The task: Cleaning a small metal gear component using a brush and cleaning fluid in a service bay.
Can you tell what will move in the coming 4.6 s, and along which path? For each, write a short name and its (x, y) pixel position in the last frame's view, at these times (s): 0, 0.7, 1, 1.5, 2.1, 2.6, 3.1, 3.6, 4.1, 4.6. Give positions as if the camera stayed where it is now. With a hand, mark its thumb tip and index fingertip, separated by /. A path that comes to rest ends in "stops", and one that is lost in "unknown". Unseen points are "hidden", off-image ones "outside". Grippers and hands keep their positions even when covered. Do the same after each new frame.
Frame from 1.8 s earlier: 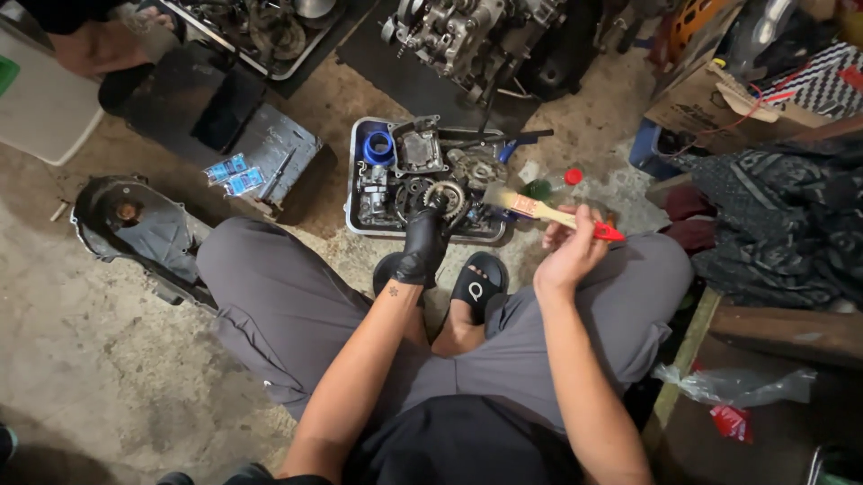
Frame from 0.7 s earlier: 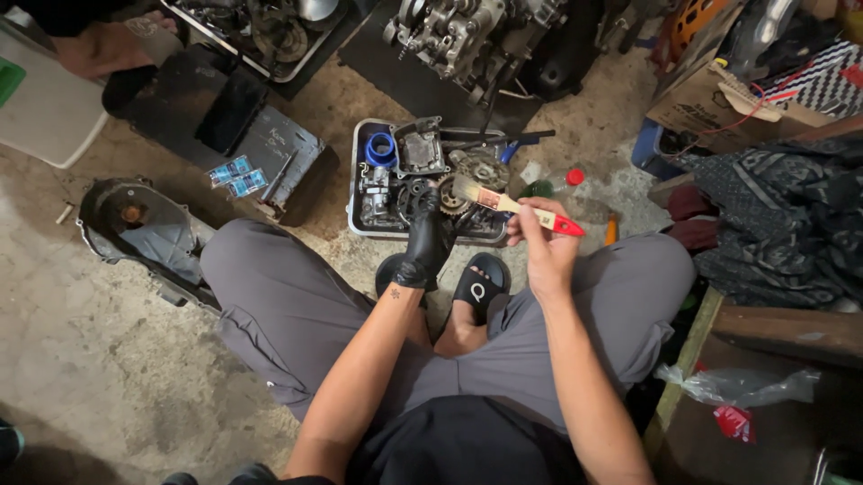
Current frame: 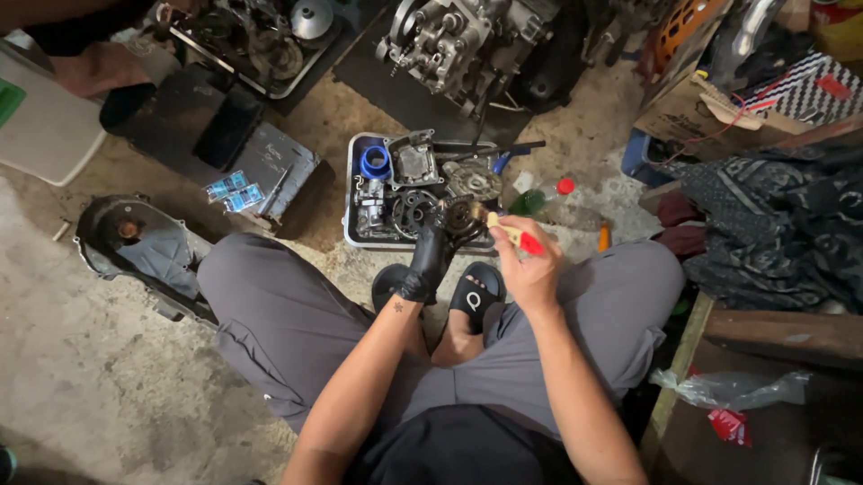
wooden paintbrush with red tip: (506, 228) (516, 232) (503, 228) (509, 233) (491, 240) (497, 243) (503, 243) (527, 225) (526, 224) (541, 219)
left hand: (444, 206)/(462, 199) (417, 199)/(435, 200) (463, 236)/(456, 211) (425, 209)/(433, 202) (433, 212)/(446, 206) (448, 225)/(447, 217) (446, 210)/(451, 205) (475, 227)/(475, 211) (463, 228)/(463, 207) (468, 227)/(472, 210)
right hand: (491, 229)/(496, 226) (511, 227)/(509, 228) (504, 220)/(500, 224) (497, 225)/(497, 225) (484, 239)/(483, 238) (494, 236)/(488, 239) (499, 234)/(495, 236) (525, 221)/(523, 221) (538, 216)/(528, 220) (564, 207)/(548, 216)

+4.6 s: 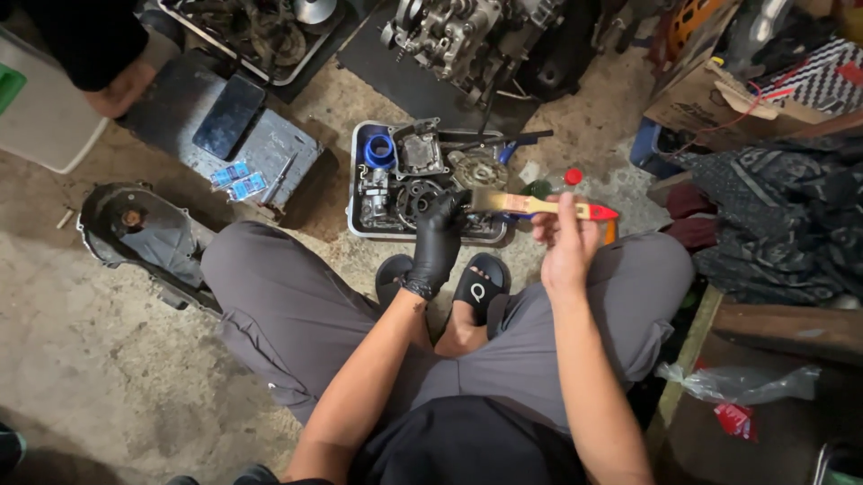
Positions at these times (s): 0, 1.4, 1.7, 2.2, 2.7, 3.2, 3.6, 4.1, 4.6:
wooden paintbrush with red tip: (543, 206) (566, 206) (560, 206) (546, 209) (550, 204) (571, 205) (556, 204) (550, 218) (532, 224)
left hand: (468, 215)/(473, 198) (470, 210)/(478, 199) (472, 214)/(475, 201) (469, 204)/(470, 203) (461, 209)/(462, 201) (470, 212)/(466, 203) (469, 203)/(455, 194) (458, 207)/(450, 201) (452, 217)/(451, 206)
right hand: (567, 194)/(550, 203) (577, 191)/(562, 200) (568, 192)/(554, 201) (555, 196)/(545, 205) (572, 192)/(556, 198) (580, 192)/(565, 201) (571, 196)/(556, 201) (563, 207)/(554, 214) (539, 213)/(533, 216)

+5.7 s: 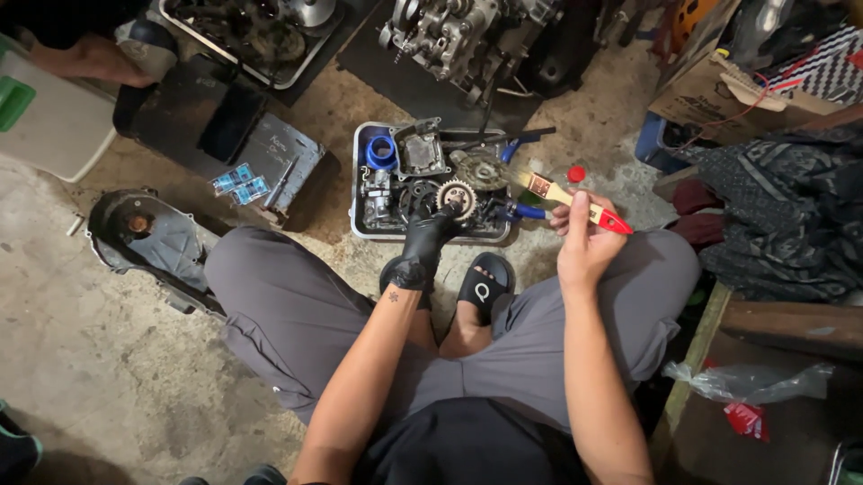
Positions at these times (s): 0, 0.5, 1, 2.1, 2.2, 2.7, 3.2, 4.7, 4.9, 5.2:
wooden paintbrush with red tip: (570, 201) (566, 201) (563, 201) (524, 220) (522, 222) (493, 240) (545, 210) (482, 239) (490, 241) (494, 238)
small metal gear on a shaft: (456, 201) (459, 197) (458, 196) (447, 200) (446, 201) (446, 201) (448, 197) (440, 216) (439, 216) (451, 224)
left hand: (455, 203)/(444, 197) (448, 193)/(449, 192) (442, 191)/(448, 194) (443, 202)/(436, 197) (441, 204)/(433, 200) (436, 204)/(435, 204) (445, 195)/(438, 187) (421, 202)/(441, 204) (461, 236)/(444, 201) (435, 196)/(458, 201)
right hand: (581, 195)/(569, 196) (574, 196)/(563, 197) (570, 195)/(560, 196) (515, 216)/(511, 215) (514, 218)/(509, 218) (492, 231)/(487, 234) (552, 202)/(543, 203) (480, 230)/(475, 236) (491, 227)/(486, 237) (493, 231)/(487, 236)

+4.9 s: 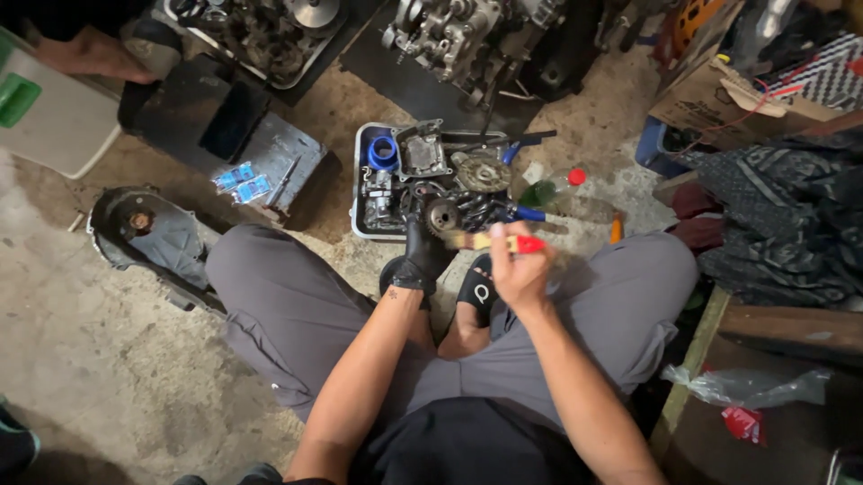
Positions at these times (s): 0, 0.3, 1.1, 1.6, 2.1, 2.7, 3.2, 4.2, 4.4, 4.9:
wooden paintbrush with red tip: (494, 241) (498, 238) (514, 240) (502, 245) (502, 239) (496, 251) (495, 244) stops
left hand: (464, 237)/(447, 202) (438, 197)/(460, 202) (445, 206)/(460, 201) (472, 237)/(465, 202) (470, 238)/(450, 196) (441, 195)/(459, 206) (438, 197)/(467, 198) (444, 205)/(462, 204) (435, 204)/(457, 210) (435, 203)/(459, 208)
right hand: (495, 227)/(489, 238) (496, 232)/(491, 237) (513, 231)/(508, 237) (498, 233)/(495, 241) (499, 232)/(494, 238) (499, 234)/(490, 245) (499, 228)/(490, 239) stops

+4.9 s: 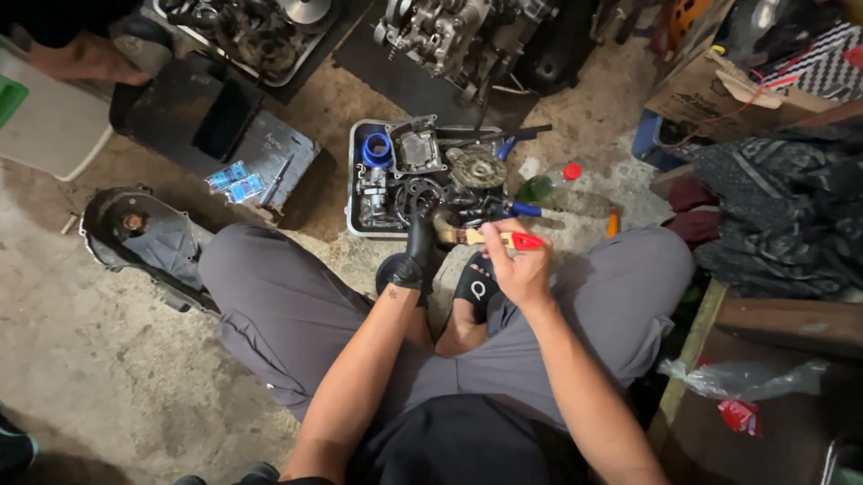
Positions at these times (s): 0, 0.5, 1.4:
wooden paintbrush with red tip: (488, 237) (512, 224) (499, 231)
right hand: (490, 224)/(485, 233) (508, 218)/(501, 222) (499, 221)/(493, 229)

